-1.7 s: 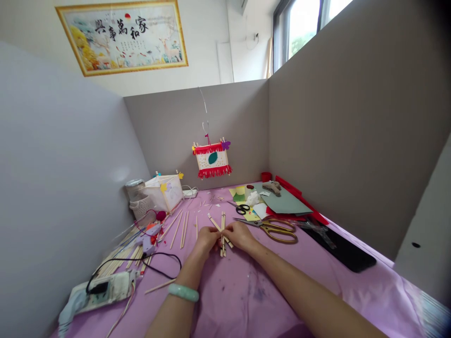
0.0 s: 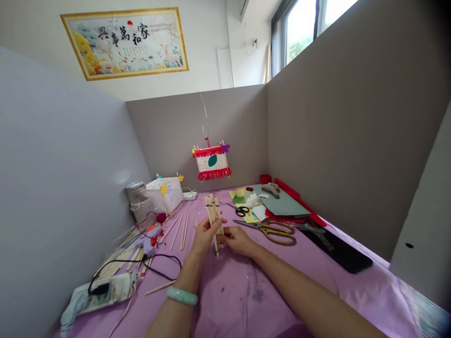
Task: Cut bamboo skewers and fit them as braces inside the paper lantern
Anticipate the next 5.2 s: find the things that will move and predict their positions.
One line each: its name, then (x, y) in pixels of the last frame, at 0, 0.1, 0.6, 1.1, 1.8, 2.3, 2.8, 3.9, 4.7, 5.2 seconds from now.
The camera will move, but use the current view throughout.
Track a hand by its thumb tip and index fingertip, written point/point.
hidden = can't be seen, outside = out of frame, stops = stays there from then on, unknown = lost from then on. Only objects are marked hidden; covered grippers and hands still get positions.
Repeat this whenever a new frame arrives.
large gold-handled scissors: (271, 230) (271, 230) (271, 230) (271, 230) (266, 231) (273, 205) (276, 196) (285, 201) stops
white paper piece: (259, 213) (259, 213) (259, 213) (259, 213) (259, 213) (259, 213) (259, 213) (251, 201) (274, 196) (274, 196)
left hand: (222, 220)/(221, 214) (221, 220)/(221, 215) (220, 216)/(218, 229) (220, 216)/(215, 234) (225, 222)/(221, 235) stops
right hand: (218, 237)/(220, 243) (217, 239)/(218, 244) (212, 249)/(214, 247) (217, 254)/(218, 243) (268, 233)/(267, 229) (276, 208)/(275, 206) (277, 198)/(277, 198) (254, 205)/(250, 197) (258, 222)/(252, 215) (260, 211)/(260, 213)

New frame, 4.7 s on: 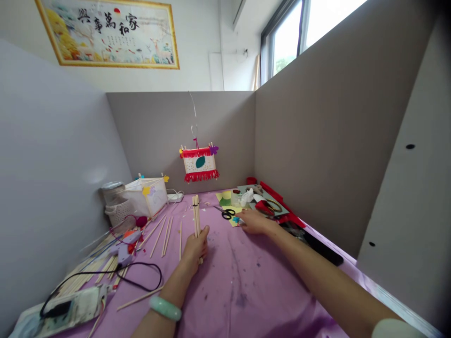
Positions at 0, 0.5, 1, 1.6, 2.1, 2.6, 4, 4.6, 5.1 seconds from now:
bundle of tied bamboo sticks: (198, 228) (198, 229) (198, 230) (200, 228) (197, 231) (199, 230) (214, 215) (205, 216) (216, 249)
bunch of loose bamboo skewers: (166, 237) (166, 237) (166, 237) (166, 237) (166, 237) (166, 237) (164, 232) (157, 232) (157, 240)
left hand: (210, 226)/(203, 241) (210, 226)/(203, 241) (210, 226)/(206, 241) (213, 228)/(212, 235) (209, 226)/(208, 233) (212, 228)/(211, 237) (167, 236)/(162, 235) (154, 241)/(155, 238) (175, 257)/(173, 260)
right hand: (243, 225)/(238, 218) (245, 214)/(245, 216) (252, 195)/(253, 190) (242, 214)/(239, 214) (237, 215)/(238, 214) (209, 220)/(206, 219) (215, 224)/(215, 228) (212, 229)/(205, 218) (239, 251)/(224, 238)

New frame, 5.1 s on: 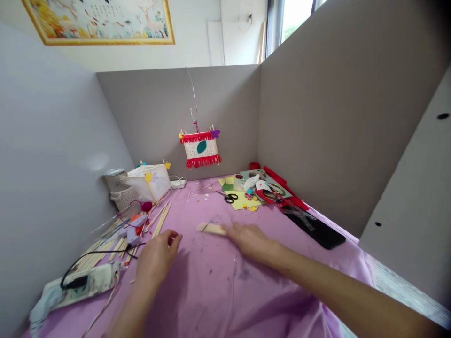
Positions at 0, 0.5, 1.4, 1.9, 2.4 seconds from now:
bundle of tied bamboo sticks: (221, 231) (251, 231) (192, 253) (192, 254) (196, 257)
left hand: (181, 238)/(180, 241) (200, 280)/(202, 270) (205, 239)/(201, 244) (202, 242)/(198, 238) (207, 243)/(202, 241)
right hand: (243, 232)/(228, 221) (275, 240)/(257, 228) (362, 266)/(359, 270) unknown

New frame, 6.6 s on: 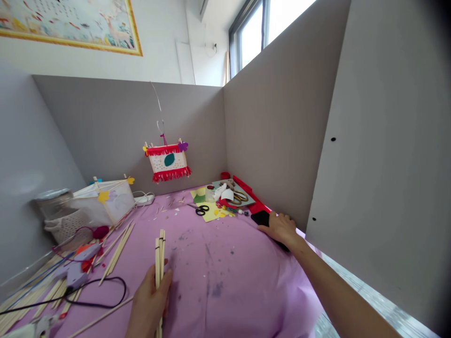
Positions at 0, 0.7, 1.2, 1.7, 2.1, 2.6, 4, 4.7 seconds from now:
bundle of tied bamboo sticks: hidden (159, 278) (156, 273) (175, 230) (176, 223) (183, 225) (186, 230) (143, 233)
black smartphone: (269, 226) (272, 229) (276, 225) (278, 230) stops
right hand: (260, 226)/(272, 218) (284, 229)/(271, 226) (261, 224)/(252, 219) (179, 257)/(181, 253) (179, 247)/(178, 246) (181, 239)/(182, 242) (177, 246)/(183, 251) (248, 267)/(255, 257)

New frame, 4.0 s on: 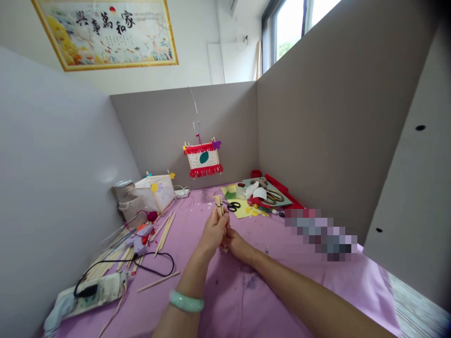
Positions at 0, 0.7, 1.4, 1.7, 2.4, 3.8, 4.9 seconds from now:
bundle of tied bamboo sticks: (222, 223) (187, 220) (214, 231) (197, 317) (219, 226) (229, 257) hidden
single bamboo skewer: (158, 282) (158, 282) (158, 282) (163, 278) (166, 251) (156, 243) (156, 243)
black power cord: (140, 258) (140, 258) (140, 258) (140, 258) (140, 258) (126, 261) (126, 260)
left hand: (228, 214)/(227, 214) (196, 215)/(194, 218) (184, 256)/(181, 250) (154, 282)/(155, 290) (163, 253)/(164, 256) (139, 274)/(138, 281) (135, 277)/(136, 280)
right hand: (214, 235)/(219, 241) (286, 269)/(294, 260) (233, 246)/(224, 233) (238, 301)/(216, 286) (237, 241)/(226, 233) (254, 299)/(233, 278) outside/(191, 337)

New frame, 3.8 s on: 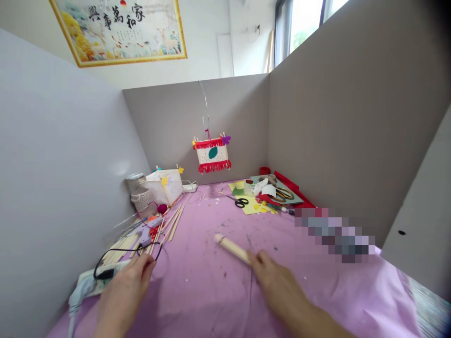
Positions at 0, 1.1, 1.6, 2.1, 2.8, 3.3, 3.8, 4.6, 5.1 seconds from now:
bundle of tied bamboo sticks: (238, 252) hidden (222, 268) (215, 311) (220, 218) (214, 212) (218, 213) (218, 216) (221, 223)
left hand: (152, 262)/(150, 269) (147, 265)/(148, 267) (161, 263)/(159, 260) (176, 264)/(174, 259) (227, 213)/(227, 212) (220, 201)/(218, 206) (223, 199)/(223, 196) (219, 207)/(220, 205) (221, 212)/(221, 215)
right hand: (263, 294)/(242, 273) (215, 336)/(200, 324) (249, 313)/(229, 286) (249, 319)/(232, 307) (221, 235)/(218, 236) (218, 234)/(221, 236) (221, 232)/(223, 233) (221, 230)/(221, 233) (221, 227)/(224, 235)

